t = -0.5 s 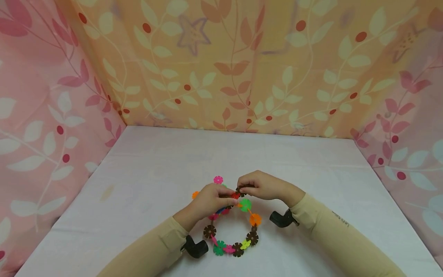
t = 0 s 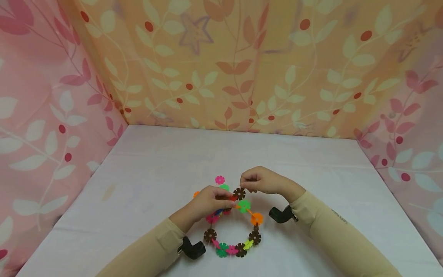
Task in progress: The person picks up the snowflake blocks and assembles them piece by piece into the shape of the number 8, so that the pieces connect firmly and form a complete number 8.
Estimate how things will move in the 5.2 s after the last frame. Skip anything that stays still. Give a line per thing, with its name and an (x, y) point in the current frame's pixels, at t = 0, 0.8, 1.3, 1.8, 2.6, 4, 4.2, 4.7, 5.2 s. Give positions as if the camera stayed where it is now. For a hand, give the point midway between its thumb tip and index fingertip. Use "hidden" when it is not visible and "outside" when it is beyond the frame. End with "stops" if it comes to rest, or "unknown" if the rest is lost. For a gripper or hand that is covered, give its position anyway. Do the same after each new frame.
ring of multicolored snowflake blocks: (233, 228) (231, 228) (236, 227) (235, 225) (234, 225) (256, 222) (258, 223) (258, 228) (255, 230)
brown snowflake block: (239, 194) (239, 193) (247, 194) (245, 190) (242, 193) (246, 188) (247, 189) (246, 194) (241, 197)
pink snowflake block: (220, 180) (241, 184) (252, 186) (254, 179) (246, 184) (242, 179) (242, 181) (245, 188) (240, 190)
left hand: (235, 205) (235, 202) (243, 204) (243, 195) (238, 200) (243, 193) (227, 189) (220, 196) (225, 189)
right hand: (241, 189) (228, 189) (248, 193) (250, 181) (243, 184) (242, 185) (242, 187) (240, 192) (236, 196)

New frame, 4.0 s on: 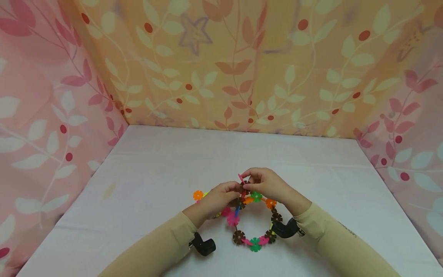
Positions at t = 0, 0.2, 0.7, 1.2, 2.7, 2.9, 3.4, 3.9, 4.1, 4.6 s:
ring of multicolored snowflake blocks: (255, 221) (256, 222) (256, 227) (253, 229) (256, 231) (257, 232) stops
brown snowflake block: (244, 188) (245, 188) (245, 194) (240, 196) (240, 199) stops
pink snowflake block: (241, 178) (241, 180) (244, 187) (239, 189) (236, 191) (236, 190) (236, 190) (235, 193) stops
left hand: (242, 192) (226, 189) (220, 196) (224, 189) (227, 187) (226, 187) (227, 188) (226, 190) (224, 189) (228, 191)
right hand: (241, 184) (241, 187) (239, 192) (235, 195) (232, 196) (231, 196) (231, 196) (232, 199) stops

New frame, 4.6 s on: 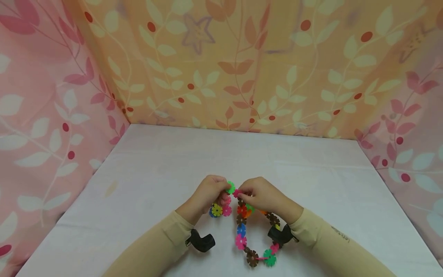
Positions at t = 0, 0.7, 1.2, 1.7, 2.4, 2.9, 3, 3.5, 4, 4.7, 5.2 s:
ring of multicolored snowflake blocks: (260, 234) (266, 229) (266, 228) (265, 228) (267, 229) (269, 229) (265, 228) stops
green snowflake block: (230, 187) (231, 187) (230, 188) (227, 192) (227, 193) (218, 186) (217, 185) (223, 189) stops

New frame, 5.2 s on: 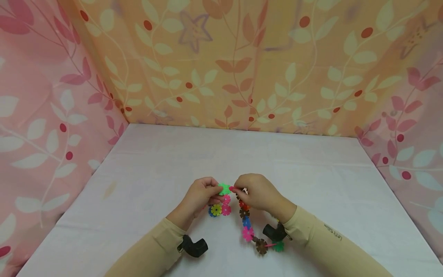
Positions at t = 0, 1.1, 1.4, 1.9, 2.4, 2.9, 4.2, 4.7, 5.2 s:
ring of multicolored snowflake blocks: (264, 225) (270, 234) (270, 234) (272, 230) (272, 229) (271, 228) (265, 223) stops
pink snowflake block: (233, 189) (236, 205) (236, 203) (235, 200) (234, 200) (232, 201) (233, 192) stops
green snowflake block: (224, 189) (228, 201) (228, 200) (227, 201) (226, 203) (225, 202) (226, 189) stops
left hand: (221, 189) (224, 201) (224, 202) (227, 203) (229, 206) (222, 204) (226, 187) stops
right hand: (233, 195) (236, 211) (238, 209) (235, 203) (234, 204) (233, 204) (234, 196) (244, 191) (237, 193)

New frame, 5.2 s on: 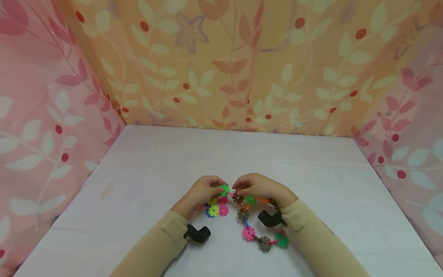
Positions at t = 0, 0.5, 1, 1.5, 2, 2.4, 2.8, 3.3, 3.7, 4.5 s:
brown snowflake block: (238, 199) (241, 199) (243, 195) (243, 193) stops
pink snowflake block: (223, 211) (223, 211) (223, 211) (223, 211) (223, 211) (223, 211) (223, 211) (223, 212) (219, 204) (222, 190)
left hand: (225, 189) (228, 189) (230, 188) (229, 187) (229, 186) (229, 187) (227, 187) (222, 214) (221, 204) (221, 193)

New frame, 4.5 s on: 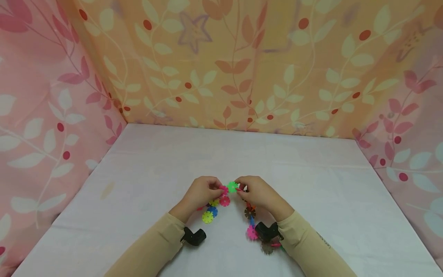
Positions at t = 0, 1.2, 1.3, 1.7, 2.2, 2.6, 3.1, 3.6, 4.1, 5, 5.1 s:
ring of multicolored snowflake blocks: (267, 225) (267, 231) (267, 231) (267, 230) (266, 232) (269, 235) stops
brown snowflake block: (244, 191) (245, 200) (245, 200) (246, 200) (246, 203) (248, 204) (251, 205) stops
pink snowflake block: (239, 191) (239, 195) (238, 195) (240, 196) (241, 198) (244, 198) (247, 199) (247, 198) (247, 198) hidden hidden
green snowflake block: (233, 187) (231, 190) (231, 190) (232, 190) (234, 192) (238, 192) (241, 189) stops
pink snowflake block: (224, 190) (224, 191) (224, 190) (225, 190) (228, 188) (231, 190) stops
pink snowflake block: (224, 201) (224, 201) (224, 201) (224, 201) (224, 201) (224, 201) (227, 199) (225, 189) stops
left hand: (222, 193) (222, 195) (222, 195) (222, 195) (224, 192) (221, 204) (225, 200) (224, 193) stops

